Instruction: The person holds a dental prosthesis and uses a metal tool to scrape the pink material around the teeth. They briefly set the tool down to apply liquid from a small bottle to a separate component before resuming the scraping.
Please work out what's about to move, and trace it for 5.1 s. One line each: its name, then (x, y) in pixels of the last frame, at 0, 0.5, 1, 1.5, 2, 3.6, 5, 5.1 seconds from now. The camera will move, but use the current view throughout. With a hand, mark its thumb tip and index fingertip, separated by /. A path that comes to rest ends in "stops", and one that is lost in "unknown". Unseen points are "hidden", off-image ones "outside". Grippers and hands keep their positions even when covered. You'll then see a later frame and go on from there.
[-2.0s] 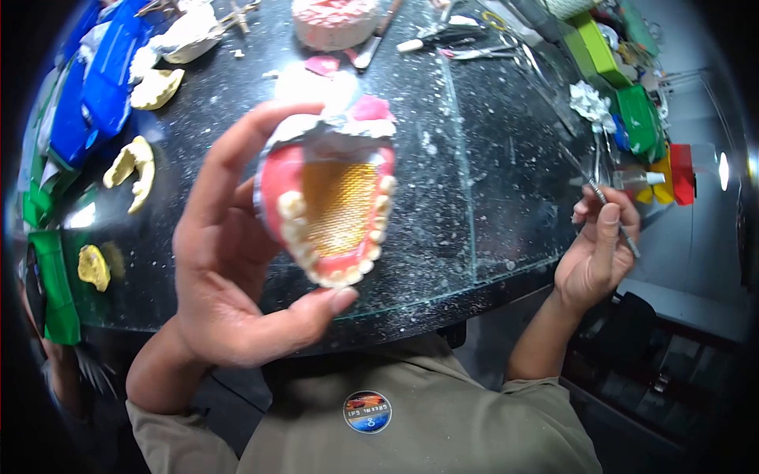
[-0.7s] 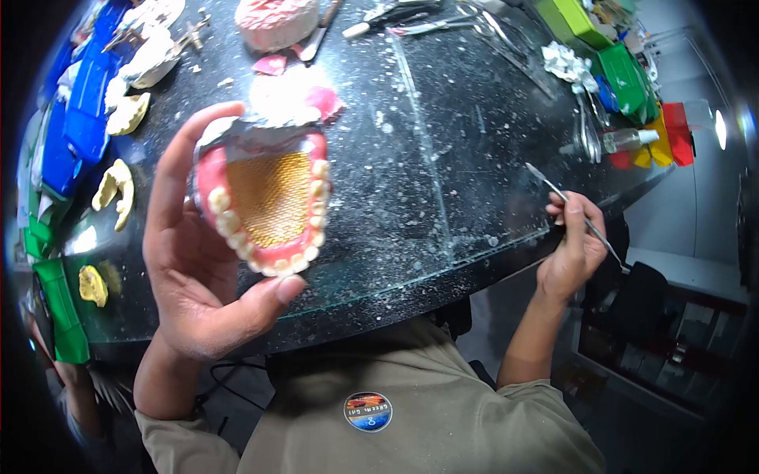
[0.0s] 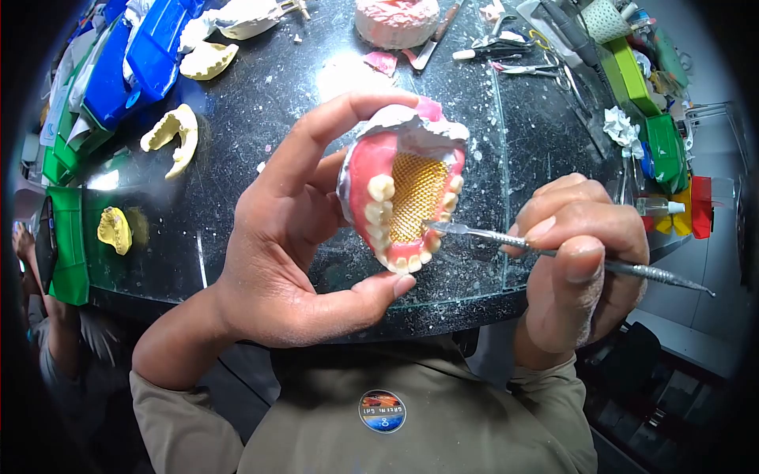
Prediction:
denture with gold mesh on plaster cast: (408, 190) (410, 191) (409, 192) (409, 192) (408, 190) (398, 179) (392, 172) (386, 165)
double-ended metal wax carver: (572, 255) (570, 252) (569, 251) (571, 249) (569, 247) (571, 233) (573, 232) (610, 226)
left hand: (399, 293)/(384, 86) (396, 294)/(392, 93) (400, 293)/(386, 88) (399, 296)/(388, 87) (398, 295)/(386, 86) (388, 276)/(375, 80) (383, 258)/(361, 81) (380, 253)/(362, 78)
right hand: (598, 266)/(552, 227) (585, 263)/(544, 225) (579, 266)/(545, 223) (582, 257)/(545, 221) (583, 259)/(547, 218) (619, 249)/(571, 207) (613, 261)/(589, 207) (651, 268)/(627, 196)

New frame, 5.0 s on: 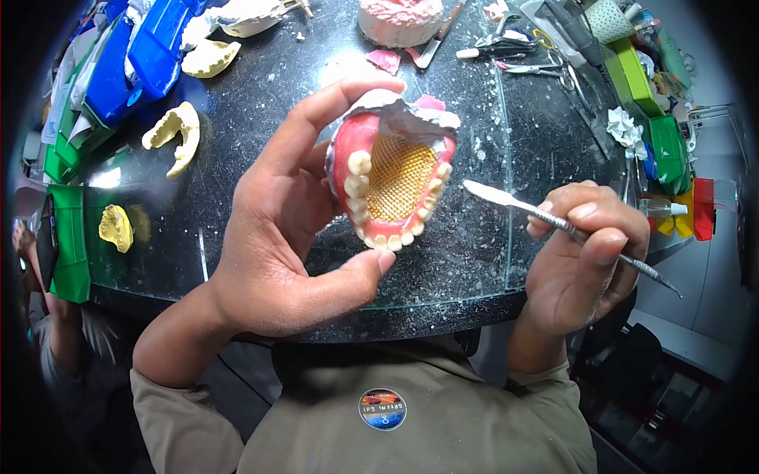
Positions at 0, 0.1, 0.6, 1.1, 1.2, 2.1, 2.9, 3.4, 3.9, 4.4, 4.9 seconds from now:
denture with gold mesh on plaster cast: (395, 171) (389, 164) (416, 192) (397, 178) (410, 186) (402, 190) (411, 183) (405, 175) (394, 156) (380, 148) (385, 155)
double-ended metal wax carver: (576, 232) (614, 227) (576, 328) hidden hidden hidden (639, 340) (611, 273) (624, 327) (624, 314) (623, 296)
left hand: (385, 258)/(363, 78) (382, 252)/(365, 76) (422, 265)/(386, 84) (403, 250)/(369, 84) (416, 263)/(372, 79) (390, 283)/(379, 89) (420, 263)/(370, 76) (424, 257)/(354, 71) (424, 240)/(338, 59) (397, 226)/(340, 62) (396, 240)/(330, 65)
right hand: (617, 263)/(593, 208) (654, 270)/(631, 197) (568, 306)/(564, 303) (490, 269)/(491, 265) (489, 274)/(490, 269) (482, 294)/(493, 281) (643, 336)/(644, 323) (604, 261)/(609, 252) (626, 319)/(621, 311) (491, 278)/(487, 277) (499, 294)/(492, 295)

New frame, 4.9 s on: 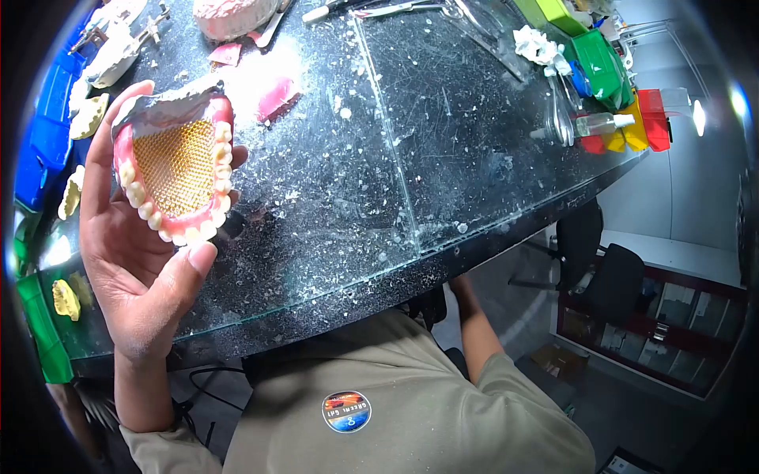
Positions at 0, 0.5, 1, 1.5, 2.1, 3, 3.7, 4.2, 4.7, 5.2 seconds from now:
denture with gold mesh on plaster cast: (176, 162) (185, 172) (183, 174) (182, 174) (183, 176) (184, 180) (163, 177) stops
double-ended metal wax carver: (579, 226) (567, 202) (556, 197) (552, 198) (550, 198) (554, 196) (450, 133) (286, 178) (255, 189) (258, 191)
left hand: (203, 246)/(122, 101) (219, 259)/(134, 94) stops
right hand: (448, 251)/(441, 254) (580, 204)/(568, 193) (550, 188)/(549, 181) (546, 189)/(545, 180) (548, 190)/(544, 182) (548, 188)/(544, 180) (526, 131)/(454, 104) (227, 217)/(314, 134) (185, 253)/(286, 150) (189, 255)/(282, 157)

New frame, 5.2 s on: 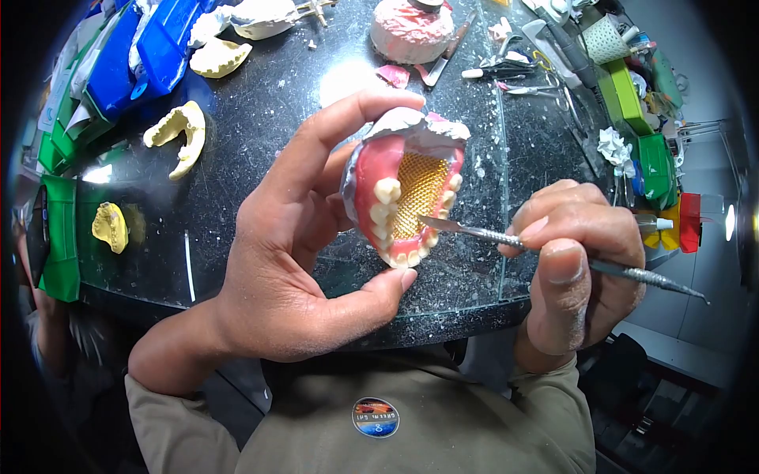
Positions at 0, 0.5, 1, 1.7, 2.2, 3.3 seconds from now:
denture with gold mesh on plaster cast: (409, 188) (410, 188) (415, 190) (340, 104) (414, 176) (383, 152)
double-ended metal wax carver: (567, 254) (580, 248) (637, 115) (623, 223) (606, 272) (614, 263)
left hand: (400, 288)/(393, 92) (407, 284)/(384, 88) (410, 286)/(403, 91) (355, 199)/(302, 19) (426, 262)/(370, 79) (395, 238)/(347, 77)
right hand: (559, 276)/(543, 229) (603, 268)/(570, 218) (630, 73)/(601, 57) outside (602, 261)/(607, 240) (611, 255)/(615, 231)

